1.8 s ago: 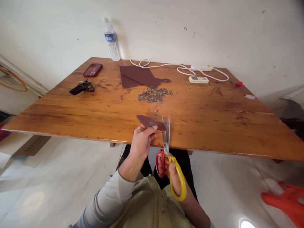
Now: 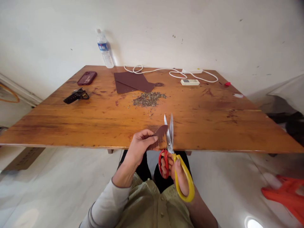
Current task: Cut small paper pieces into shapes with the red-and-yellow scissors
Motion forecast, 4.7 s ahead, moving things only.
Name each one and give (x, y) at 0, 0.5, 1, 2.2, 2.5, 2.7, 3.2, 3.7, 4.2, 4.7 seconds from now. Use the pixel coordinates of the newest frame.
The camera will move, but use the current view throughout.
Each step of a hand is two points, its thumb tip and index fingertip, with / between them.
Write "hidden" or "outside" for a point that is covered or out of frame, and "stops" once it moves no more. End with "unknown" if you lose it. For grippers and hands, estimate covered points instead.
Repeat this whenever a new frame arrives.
red-and-yellow scissors: (171, 153) (171, 153) (171, 153) (170, 153) (170, 153) (171, 153) (173, 153) (176, 154) stops
right hand: (177, 156)/(166, 166) (176, 156)/(163, 161) (176, 156)/(163, 164) (175, 158)/(163, 163) (174, 158)/(164, 163) (177, 157)/(165, 164) (177, 160)/(167, 160) (179, 160)/(172, 163) (184, 160)/(170, 162) (184, 162)/(173, 162)

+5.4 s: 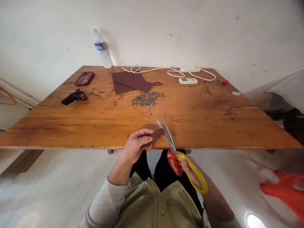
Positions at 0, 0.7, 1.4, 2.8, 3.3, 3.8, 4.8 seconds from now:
red-and-yellow scissors: (174, 153) (172, 151) (169, 150) (166, 150) (166, 149) (166, 150) (167, 152)
right hand: (181, 158)/(168, 158) (175, 157)/(168, 158) (174, 155)/(164, 162) (171, 153)/(159, 161) (174, 151)/(161, 162) (172, 152)/(158, 159) (173, 155)/(160, 160)

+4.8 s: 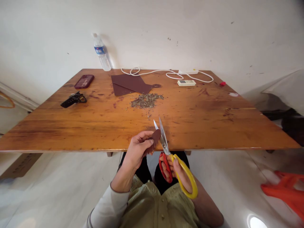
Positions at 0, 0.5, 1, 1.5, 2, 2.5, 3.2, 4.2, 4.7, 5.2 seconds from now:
red-and-yellow scissors: (167, 153) (167, 154) (170, 154) (173, 156) (176, 156) (178, 156) (179, 155) (177, 154) (176, 154) (175, 153)
small brown paper piece: (154, 139) (155, 139) (154, 140) (154, 144) (154, 144) (154, 146) (154, 146) (154, 143) stops
left hand: (156, 141)/(155, 136) (156, 141)/(155, 136) (155, 142)/(154, 136) (157, 144)/(157, 137) (156, 146)/(158, 138) (157, 148)/(161, 142) (156, 147)/(160, 141) (156, 144)/(157, 137) stops
right hand: (173, 157)/(160, 162) (172, 159)/(161, 164) (177, 159)/(165, 165) (179, 161)/(170, 166) (185, 161)/(174, 169) unknown

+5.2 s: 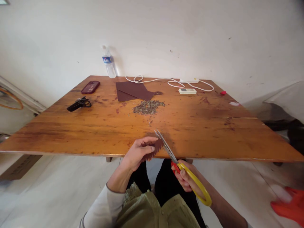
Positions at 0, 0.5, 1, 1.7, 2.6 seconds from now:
red-and-yellow scissors: (175, 161) (172, 161) (171, 160) stops
right hand: (177, 168)/(173, 170) (178, 168)/(167, 169) stops

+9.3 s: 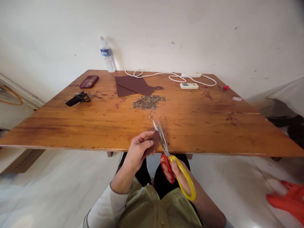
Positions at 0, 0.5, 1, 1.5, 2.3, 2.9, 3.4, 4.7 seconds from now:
red-and-yellow scissors: (168, 155) (170, 156) (172, 156) (174, 157) (178, 158) (174, 155) (187, 153) (189, 153)
small brown paper piece: (154, 142) (154, 143) (154, 143) (153, 144) (154, 147) (151, 136) (163, 146) (152, 106)
left hand: (156, 142)/(157, 136) (156, 143)/(159, 137) (156, 144)/(159, 137) (155, 144)/(157, 137) (155, 147)/(160, 142) (155, 136)/(150, 136) (161, 144)/(162, 147) (150, 110)/(150, 111)
right hand: (173, 161)/(162, 163) (172, 160)/(166, 163) (176, 162)/(166, 165) (173, 163)/(171, 166) (175, 161)/(177, 164) (183, 158)/(166, 164) (193, 156)/(173, 159) (192, 157)/(178, 164)

